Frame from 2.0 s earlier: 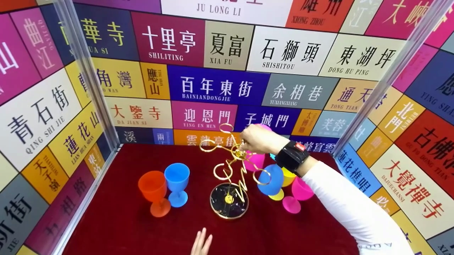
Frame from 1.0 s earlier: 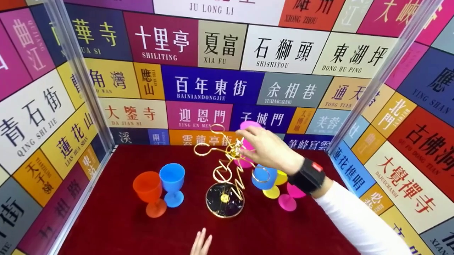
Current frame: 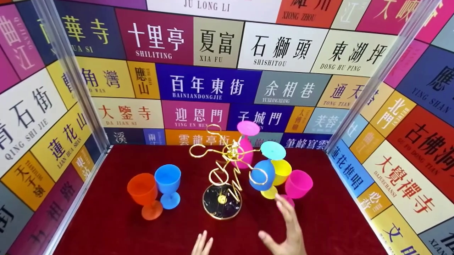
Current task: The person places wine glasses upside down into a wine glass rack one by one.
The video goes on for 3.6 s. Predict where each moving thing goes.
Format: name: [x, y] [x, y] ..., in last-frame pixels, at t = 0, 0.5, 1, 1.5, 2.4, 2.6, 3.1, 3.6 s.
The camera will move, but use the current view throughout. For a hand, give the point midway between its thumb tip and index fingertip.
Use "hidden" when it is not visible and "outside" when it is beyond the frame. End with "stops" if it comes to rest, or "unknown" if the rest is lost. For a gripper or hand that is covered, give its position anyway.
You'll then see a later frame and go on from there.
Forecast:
left hand: [218, 246] [220, 245] [218, 242] [198, 217] [144, 185] stops
right hand: [272, 213] [274, 235] [266, 237] [266, 237] [264, 238] [265, 237] [268, 238] [269, 237]

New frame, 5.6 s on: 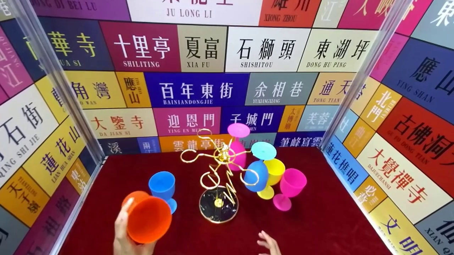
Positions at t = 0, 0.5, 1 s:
orange plastic wine glass: [147, 217] [158, 219] [172, 225]
left hand: [148, 213] [159, 222] [175, 219]

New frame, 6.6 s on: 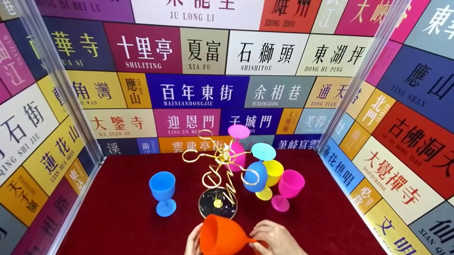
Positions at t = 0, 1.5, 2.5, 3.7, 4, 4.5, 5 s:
orange plastic wine glass: [228, 237] [237, 233] [235, 235] [226, 238] [226, 240] [224, 243] [221, 246]
left hand: [209, 233] [206, 233] [203, 233] [214, 235] [221, 240] [222, 240] [226, 238]
right hand: [255, 238] [269, 225] [274, 216] [263, 215] [258, 217] [251, 223] [241, 229]

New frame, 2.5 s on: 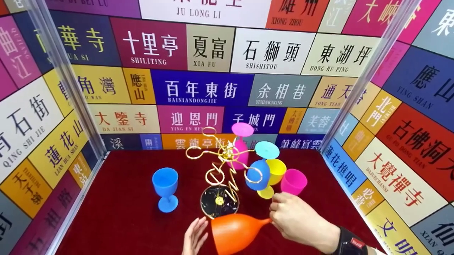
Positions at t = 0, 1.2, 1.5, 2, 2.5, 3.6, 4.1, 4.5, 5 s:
orange plastic wine glass: [238, 232] [228, 235] [229, 237] [227, 240] [223, 243] [220, 235] [216, 232] [208, 230] [196, 219]
left hand: [206, 230] [217, 231] [223, 237] [224, 236] [228, 235] [225, 232] [221, 232] [218, 228] [205, 218]
right hand: [276, 214] [266, 213] [261, 215] [254, 221] [243, 226] [230, 218] [253, 215] [262, 217] [264, 221]

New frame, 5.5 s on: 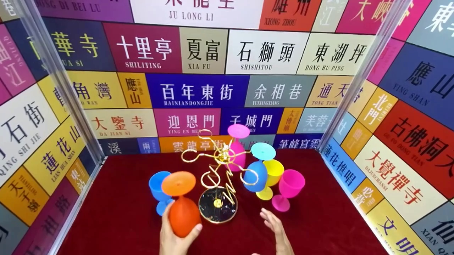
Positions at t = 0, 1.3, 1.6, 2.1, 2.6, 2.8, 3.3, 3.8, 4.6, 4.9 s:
orange plastic wine glass: [183, 210] [192, 187] [197, 188] [205, 190] [207, 192] [208, 194] [210, 197] [209, 201] [204, 206] [206, 205]
left hand: [192, 209] [200, 187] [205, 188] [211, 190] [215, 193] [215, 193] [217, 197] [216, 202] [211, 206] [212, 205]
right hand: [263, 228] [276, 232] [276, 232] [277, 232] [275, 234] stops

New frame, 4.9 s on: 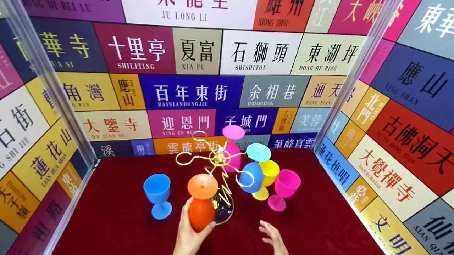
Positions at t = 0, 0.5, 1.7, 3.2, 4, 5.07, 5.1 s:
left hand: [208, 207] [207, 207] [204, 217] [195, 223] [167, 190] [164, 181] [163, 181]

